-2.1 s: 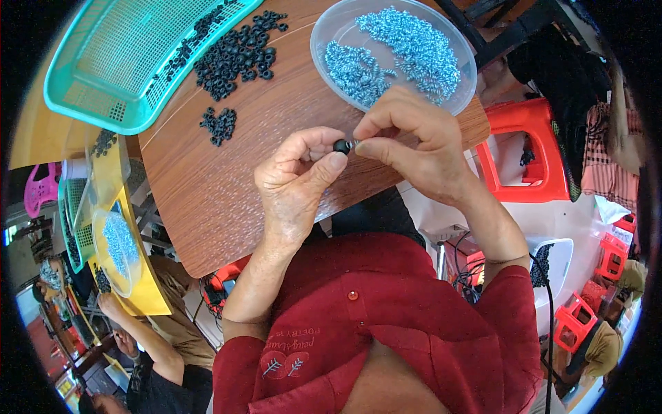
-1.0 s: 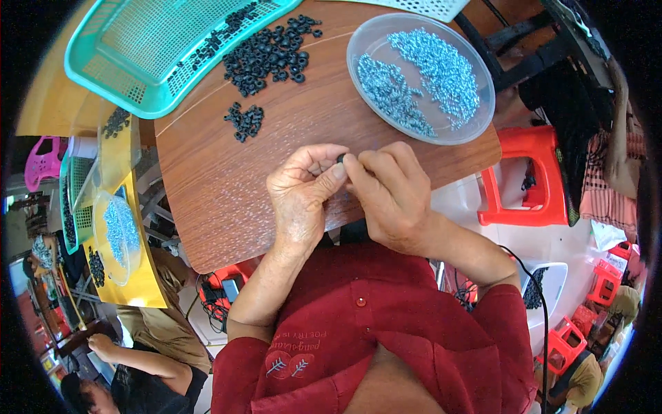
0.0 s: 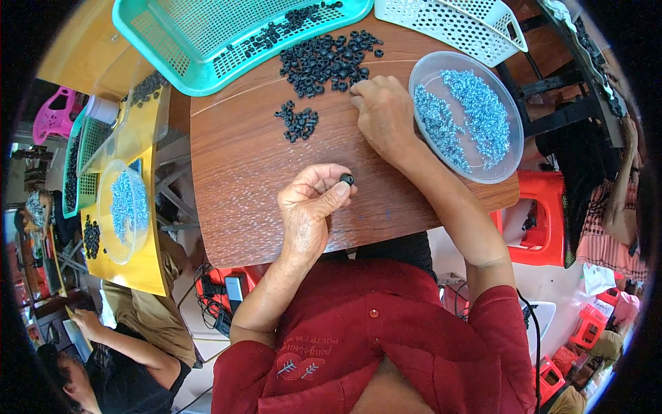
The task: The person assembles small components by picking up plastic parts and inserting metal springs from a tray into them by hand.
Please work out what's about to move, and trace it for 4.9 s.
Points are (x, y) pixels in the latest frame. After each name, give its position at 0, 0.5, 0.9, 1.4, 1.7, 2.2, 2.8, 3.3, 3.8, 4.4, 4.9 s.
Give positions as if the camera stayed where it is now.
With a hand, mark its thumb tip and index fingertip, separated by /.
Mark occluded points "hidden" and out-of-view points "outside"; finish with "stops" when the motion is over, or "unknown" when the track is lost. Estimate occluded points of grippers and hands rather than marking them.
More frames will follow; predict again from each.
black plastic cap: (346, 180) (346, 179) (345, 178) (344, 178) (343, 177) (363, 180) (379, 188) (390, 194) (393, 194) (392, 200) (395, 200)
small black plastic insert: hidden hidden hidden hidden (350, 136) (371, 176) (390, 186) hidden hidden hidden hidden
left hand: (346, 186)/(344, 173) (346, 184)/(343, 172) (343, 185)/(342, 172) (343, 184)/(341, 171) (343, 185)/(340, 171) (362, 187)/(359, 171) (376, 194)/(377, 181) (386, 192)/(385, 184) (385, 193)/(386, 187) (386, 196)/(390, 197) (391, 196)/(390, 199)
right hand: (355, 102)/(353, 95) (340, 82)/(331, 79) (352, 86)/(350, 82) (349, 102)/(348, 103) (360, 136)/(363, 133) (381, 179)/(374, 176) (397, 190)/(396, 182) (395, 209)/(402, 195) (396, 209)/(404, 185) (391, 214)/(404, 199) (398, 227)/(410, 214)

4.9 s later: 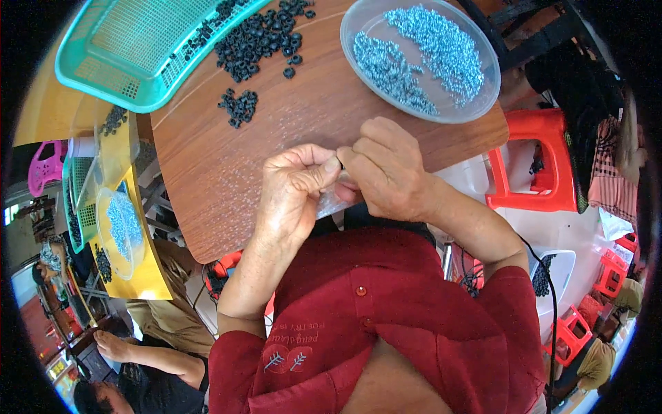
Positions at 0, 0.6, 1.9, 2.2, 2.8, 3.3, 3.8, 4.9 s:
black plastic cap: (339, 162) (407, 32) hidden hidden hidden hidden hidden hidden
black plastic cap: (289, 72) (289, 72) (317, 106) (312, 121) (320, 128) (324, 132) (327, 135) (326, 125)
left hand: (332, 159)/(336, 162) (294, 122)/(297, 118) (308, 112)/(311, 99) (311, 125)/(307, 108) (321, 137)/(316, 117) (324, 139)/(318, 122) (327, 142)/(315, 129) (311, 127)/(326, 128)
right hand: (351, 191)/(357, 174) (404, 47)/(409, 29) (333, 119)/(330, 104) (331, 130)/(321, 110) (335, 135)/(336, 120) (339, 144)/(340, 130) (343, 143)/(342, 131) (448, 74)/(437, 64)

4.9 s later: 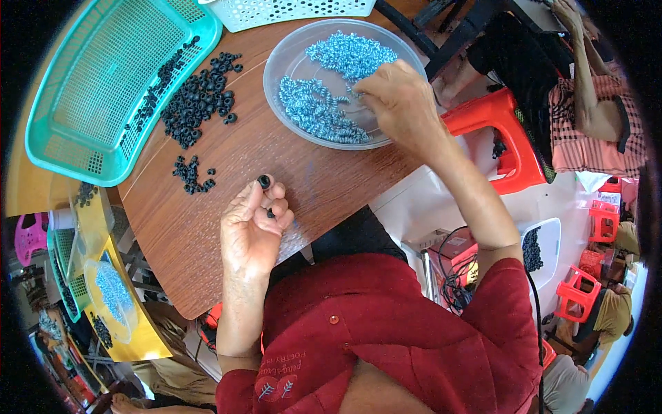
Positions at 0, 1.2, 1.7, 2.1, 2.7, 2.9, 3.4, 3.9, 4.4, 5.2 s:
black plastic cap: (264, 181) (266, 183) (266, 184) (266, 185) (266, 186) (267, 186) (268, 187) (275, 190) (282, 190) (258, 180)
small metal spring: hidden hidden hidden hidden hidden hidden hidden (347, 103) (293, 193) (258, 180)
left hand: (251, 185)/(266, 182) (253, 186)/(268, 184) (253, 188)/(268, 184) (252, 188)/(267, 184) (252, 188)/(268, 185) (252, 188)/(268, 185) (253, 190)/(270, 186) (264, 194)/(276, 187) (276, 196)/(280, 183) (247, 185)/(263, 179)
right hand: (373, 98)/(360, 92) (369, 87)/(365, 83) (378, 98)/(366, 93) (374, 96)/(360, 93) (364, 97)/(356, 96) (356, 89)/(350, 89) (364, 94)/(362, 92) (354, 106)/(358, 102) (302, 198)/(305, 194) (297, 193)/(295, 189)

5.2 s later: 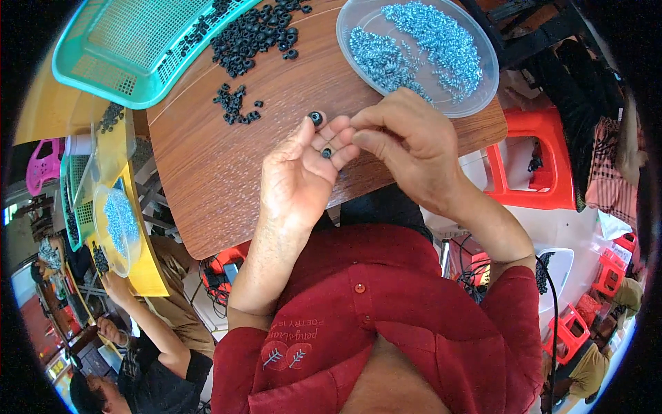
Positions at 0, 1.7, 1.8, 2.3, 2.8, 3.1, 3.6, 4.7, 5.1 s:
black plastic cap: (316, 118) (314, 131) (313, 132) (321, 135) (324, 137) (324, 139) (327, 142) (335, 140) (345, 141)
small black plastic insert: (327, 153) (324, 150) (324, 152) (331, 136) (337, 136) (339, 138) (339, 140) (346, 137) hidden
left hand: (302, 120)/(321, 118) (310, 140)/(311, 127) (305, 137)/(304, 128) (315, 143)/(318, 130) (319, 143)/(322, 131) (325, 147)/(322, 127) (331, 152)/(323, 133) (333, 144)/(331, 127) (341, 150)/(343, 137)
right hand: (362, 137)/(360, 133) (334, 159)/(332, 142) (334, 162)/(332, 145) (341, 144)/(344, 137) (341, 146)/(347, 139) (348, 146)/(349, 138) (345, 144)/(347, 139) (359, 148)/(361, 136) (355, 161)/(365, 151)

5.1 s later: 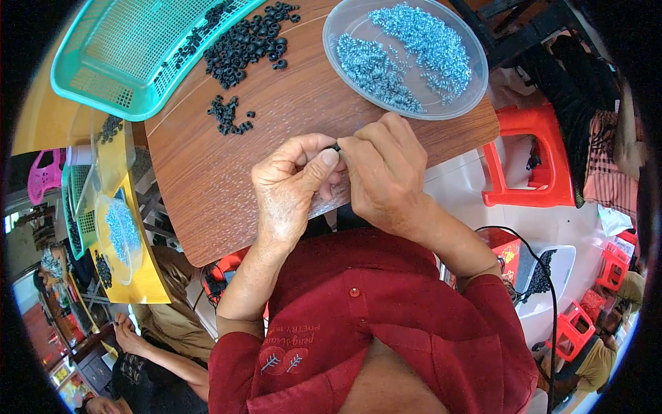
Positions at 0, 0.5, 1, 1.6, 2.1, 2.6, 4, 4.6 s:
left hand: (330, 157)/(332, 143) (323, 152)/(326, 144) (326, 153)/(340, 158) (326, 159)/(339, 162) (322, 142)/(334, 147) (323, 140)/(337, 153) outside (187, 11)/(272, 2)
right hand: (344, 167)/(353, 157) (340, 170)/(339, 142) (342, 169)/(348, 142) (338, 172)/(339, 143) (336, 158)/(344, 137) (333, 163)/(334, 135) (431, 86)/(429, 76) (410, 70)/(414, 67)

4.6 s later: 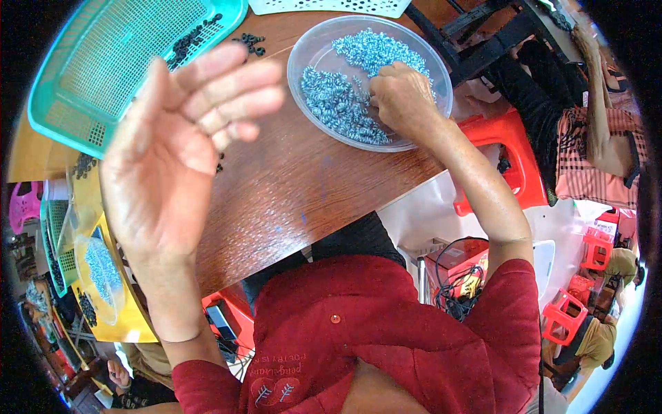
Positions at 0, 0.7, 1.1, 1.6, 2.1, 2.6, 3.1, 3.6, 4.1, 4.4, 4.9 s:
black plastic cap: (248, 101) (248, 101) (248, 101) (254, 119) (262, 144) (264, 161) (260, 153) (267, 156) (280, 162) (273, 160) (265, 158)
small black plastic insert: hidden hidden hidden hidden (272, 141) hidden hidden hidden hidden (272, 189) (275, 178)
small metal spring: hidden (341, 161) (336, 158) (338, 168) (296, 131) (268, 148) (259, 184) (286, 153) (278, 153) (274, 154) (267, 154)
left hand: (150, 66)/(236, 50) (334, 156)/(336, 167) (258, 132)/(251, 121) (262, 104)/(244, 101) (261, 144)/(266, 136) (274, 169)/(267, 155) (247, 158)/(263, 149) (260, 161)/(270, 153) (275, 166)/(279, 158) (259, 165)/(270, 157) (251, 161)/(264, 155)
right hand: (375, 99)/(380, 96) (352, 167)/(357, 162) (348, 164)/(351, 156) (350, 174)/(356, 167) (305, 142)/(304, 133) (279, 151)/(282, 143) (275, 187)/(268, 175) (303, 153)/(298, 144) (297, 182)/(297, 164) (301, 179)/(285, 158) (284, 188)/(286, 182)

